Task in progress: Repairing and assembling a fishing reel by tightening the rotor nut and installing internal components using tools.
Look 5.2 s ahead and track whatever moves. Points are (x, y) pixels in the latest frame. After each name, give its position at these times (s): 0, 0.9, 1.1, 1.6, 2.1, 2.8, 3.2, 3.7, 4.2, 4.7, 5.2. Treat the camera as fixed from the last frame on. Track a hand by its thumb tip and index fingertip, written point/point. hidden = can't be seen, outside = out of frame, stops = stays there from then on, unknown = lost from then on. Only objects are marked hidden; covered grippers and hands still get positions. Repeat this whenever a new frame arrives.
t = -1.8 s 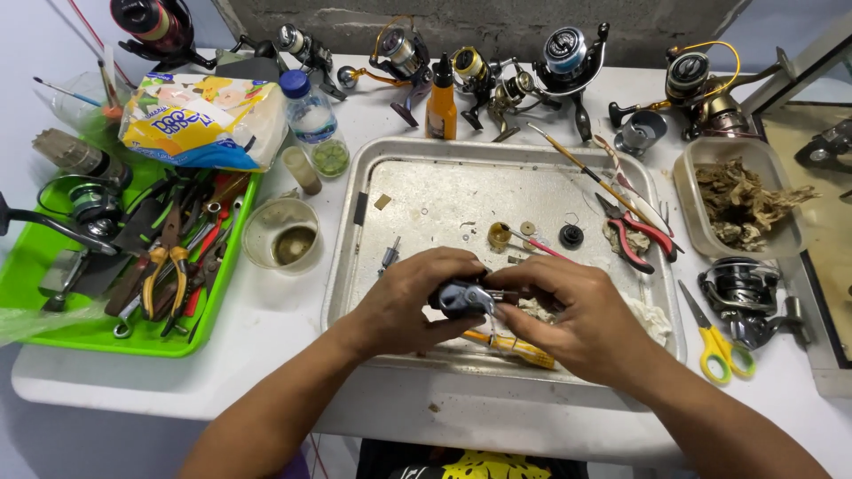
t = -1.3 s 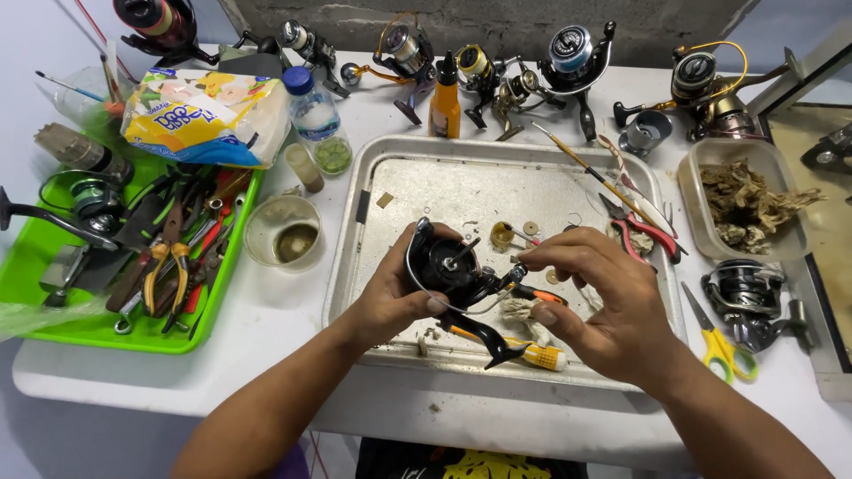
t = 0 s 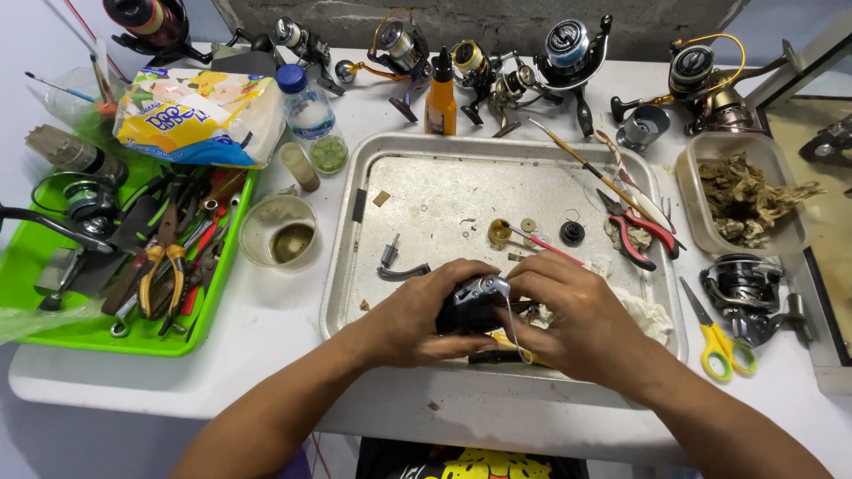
black spinning reel without spool: (471, 307) (465, 307) (466, 311) (470, 312) (465, 301) (434, 253) (434, 258) (440, 262) (435, 262) (422, 244) (478, 278)
left hand: (488, 342)/(493, 267) (472, 333)/(487, 260) (474, 336)/(491, 265) (478, 339)/(492, 267) (483, 340)/(491, 260) (433, 285)/(429, 217) (443, 296)/(436, 222) (440, 299)/(452, 228) (447, 302)/(446, 232) (434, 280)/(436, 214) (483, 314)/(495, 251)
right hand: (496, 309)/(504, 303) (486, 318)/(493, 298) (489, 313)/(494, 308) (492, 310)/(495, 307) (488, 317)/(495, 287) (507, 293)/(505, 293) (509, 282)/(507, 286) (515, 273)/(510, 281) (530, 331)/(558, 310) (526, 312)/(535, 313) (546, 238)/(507, 256)

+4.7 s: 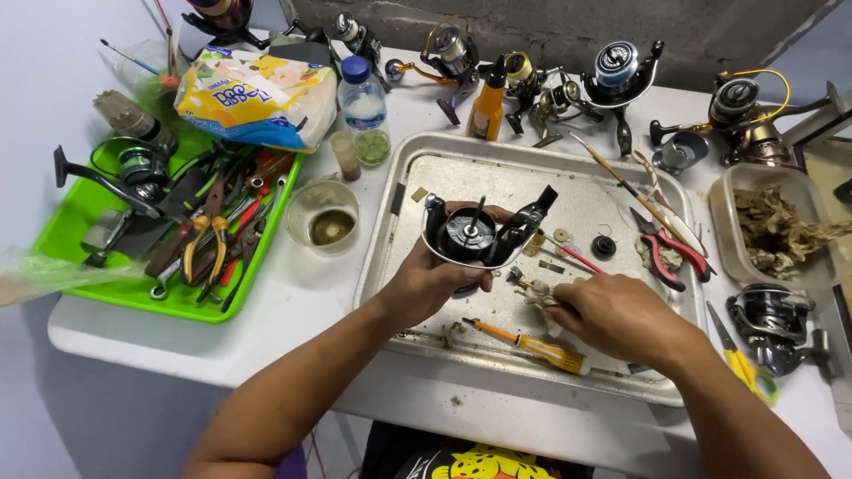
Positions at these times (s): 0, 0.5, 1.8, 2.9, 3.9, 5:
black spinning reel without spool: (470, 237) (517, 276) (565, 285) (558, 290) (527, 273) (503, 304)
silver offset ring wrench: hidden hidden hidden hidden (540, 180) (587, 248)
left hand: (480, 272)/(485, 209) (525, 310)/(538, 252) (182, 148)/(187, 149) (181, 133)/(193, 132) (512, 335)/(521, 225) (484, 364)/(535, 297)
right hand: (557, 316)/(564, 318) (589, 244)/(546, 258) (643, 260)/(607, 271) (628, 264)/(597, 271) (614, 258)/(565, 270) (582, 250)/(554, 256)

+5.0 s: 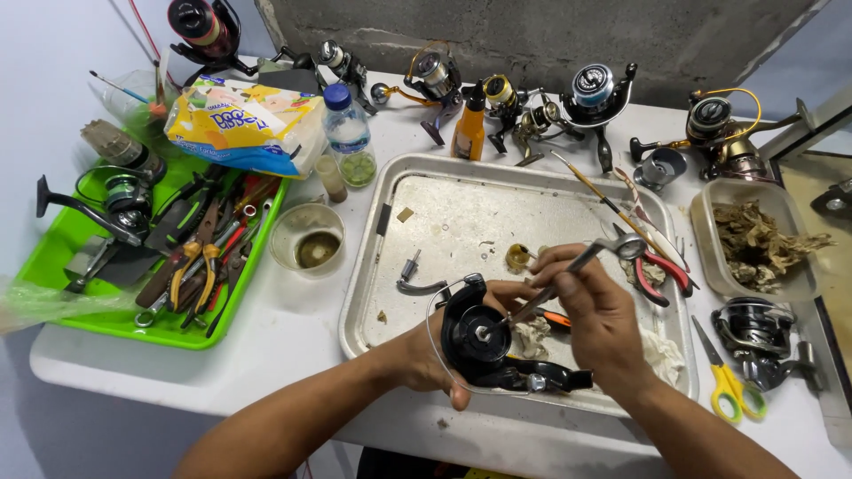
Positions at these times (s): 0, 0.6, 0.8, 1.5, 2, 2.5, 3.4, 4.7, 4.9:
black spinning reel without spool: (479, 337) (454, 294) (464, 295) (467, 336) (468, 352) (462, 351) (459, 335) (455, 346) (456, 345)
silver offset ring wrench: (566, 275) (654, 234) (673, 237) (684, 279) (603, 282) (594, 287) (630, 312) (567, 352) (560, 356)
left hand: (459, 400)/(512, 329) (408, 302)/(488, 285) (445, 300)/(502, 258) (454, 299)/(504, 307) (451, 317)/(504, 320) (444, 356)/(504, 327) (453, 303)/(485, 315) (464, 297)/(487, 323) (460, 294)/(487, 313)
right hand: (561, 278)/(534, 284) (666, 224)/(625, 232) (685, 230)/(649, 239) (746, 239)/(706, 259) (635, 252)/(610, 272) (622, 263)/(602, 279) (638, 291)/(610, 288) (507, 364)/(511, 344) (503, 365)/(511, 353)

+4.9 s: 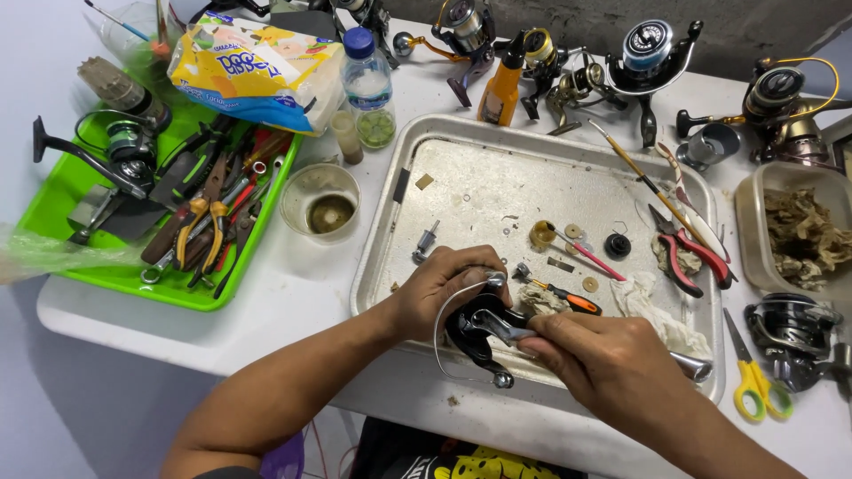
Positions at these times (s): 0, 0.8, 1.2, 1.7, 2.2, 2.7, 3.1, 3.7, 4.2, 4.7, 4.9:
silver offset ring wrench: (588, 345) (573, 355) (553, 366) (571, 351) (601, 348) (599, 350) (586, 348) (582, 350) (580, 348) (584, 345) (610, 349)
left hand: (486, 272)/(511, 294) (475, 280)/(505, 288) (465, 290)/(494, 288) (481, 274)/(504, 278) (510, 289)/(508, 318) (515, 291)/(495, 326) (508, 279)/(487, 313) (507, 283)/(494, 314) (491, 278)/(507, 291) (498, 269)/(503, 294) (490, 263)/(503, 296)
right hand: (525, 349)/(533, 337) (529, 349)/(559, 369) (517, 353)/(548, 390) (536, 338)/(563, 371) (535, 353)/(568, 370) (527, 359)/(574, 373) (523, 349)/(577, 370) (524, 351)/(573, 374) (520, 347)/(565, 377) (524, 346)/(583, 373) (577, 348)/(594, 383)

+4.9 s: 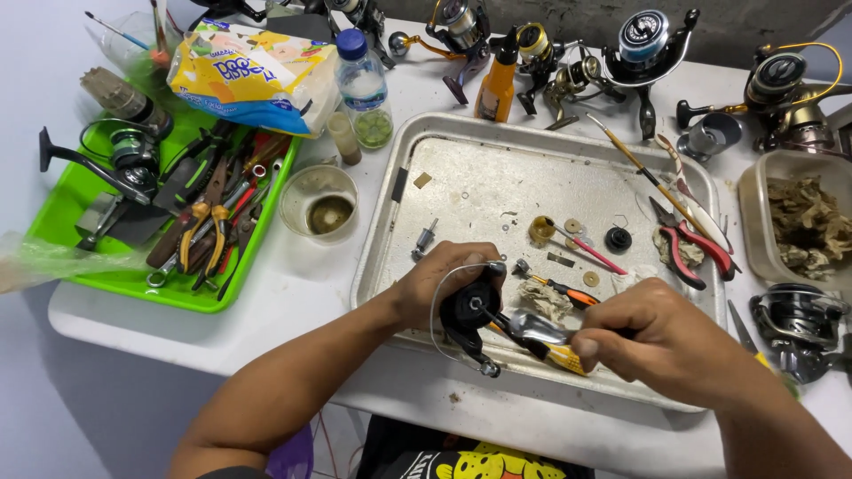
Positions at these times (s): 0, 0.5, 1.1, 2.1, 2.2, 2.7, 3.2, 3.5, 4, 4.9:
black spinning reel without spool: (471, 311) (466, 319) (468, 319) (475, 333) (476, 333) (478, 331) (480, 339) (481, 343) (476, 328) (464, 297)
silver offset ring wrench: (606, 342) (627, 303) (612, 343) (594, 340) (598, 340) (602, 341) (601, 345) (606, 345) (640, 341) (657, 244)
left hand: (484, 258)/(498, 291) (476, 269)/(497, 305) (480, 267)/(498, 306) (503, 282)/(497, 317) (506, 282)/(500, 316) (509, 280)/(503, 316) (512, 288)/(493, 323) (519, 297)/(492, 331) (500, 282)/(506, 316) (472, 248)/(496, 283)
right hand: (572, 341)/(591, 376) (608, 303)/(603, 346) (581, 344)/(589, 377) (524, 347)/(580, 368) (525, 345)/(577, 367) (527, 347)/(583, 369) (529, 354)/(584, 368) (526, 359)/(592, 368) (597, 346)/(610, 371) (644, 240)/(612, 249)

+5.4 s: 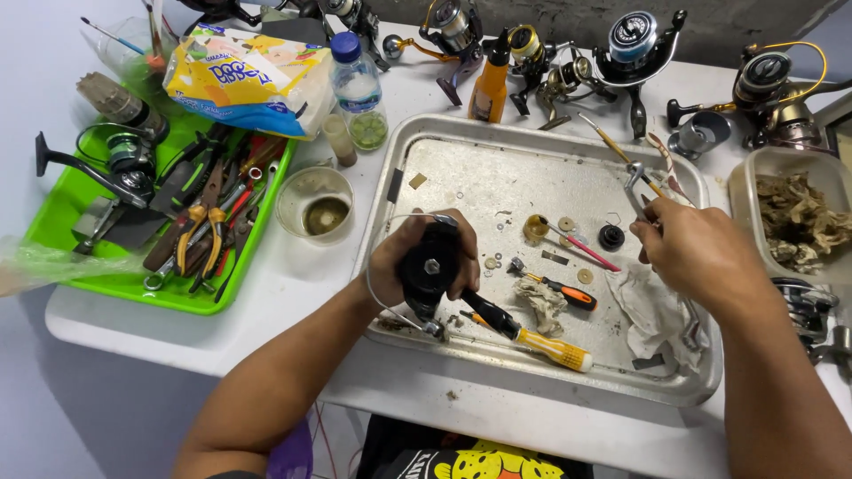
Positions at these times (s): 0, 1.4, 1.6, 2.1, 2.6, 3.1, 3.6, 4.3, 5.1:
black spinning reel without spool: (429, 270) (408, 232) (413, 235) (421, 247) (477, 303) (486, 325) (478, 333) (458, 308) (460, 318)
silver offset ring wrench: (659, 233) (635, 257) (635, 257) (635, 257) (635, 257) (635, 257) (635, 257) hidden hidden
left hand: (420, 218)/(473, 254) (376, 170)/(446, 206) (375, 171)/(454, 212) (391, 176)/(465, 223) (498, 244)/(520, 258) (507, 255)/(513, 281) (507, 267)/(512, 291) (486, 237)/(494, 258) (487, 251)/(487, 269)
right hand: (635, 230)/(651, 228) (551, 157)/(545, 149) (526, 152)/(521, 148) (515, 146)/(513, 150) (520, 219)/(516, 213) (518, 262)/(511, 257) (512, 276)/(514, 270) (572, 293)/(564, 272) (559, 288)/(546, 266)

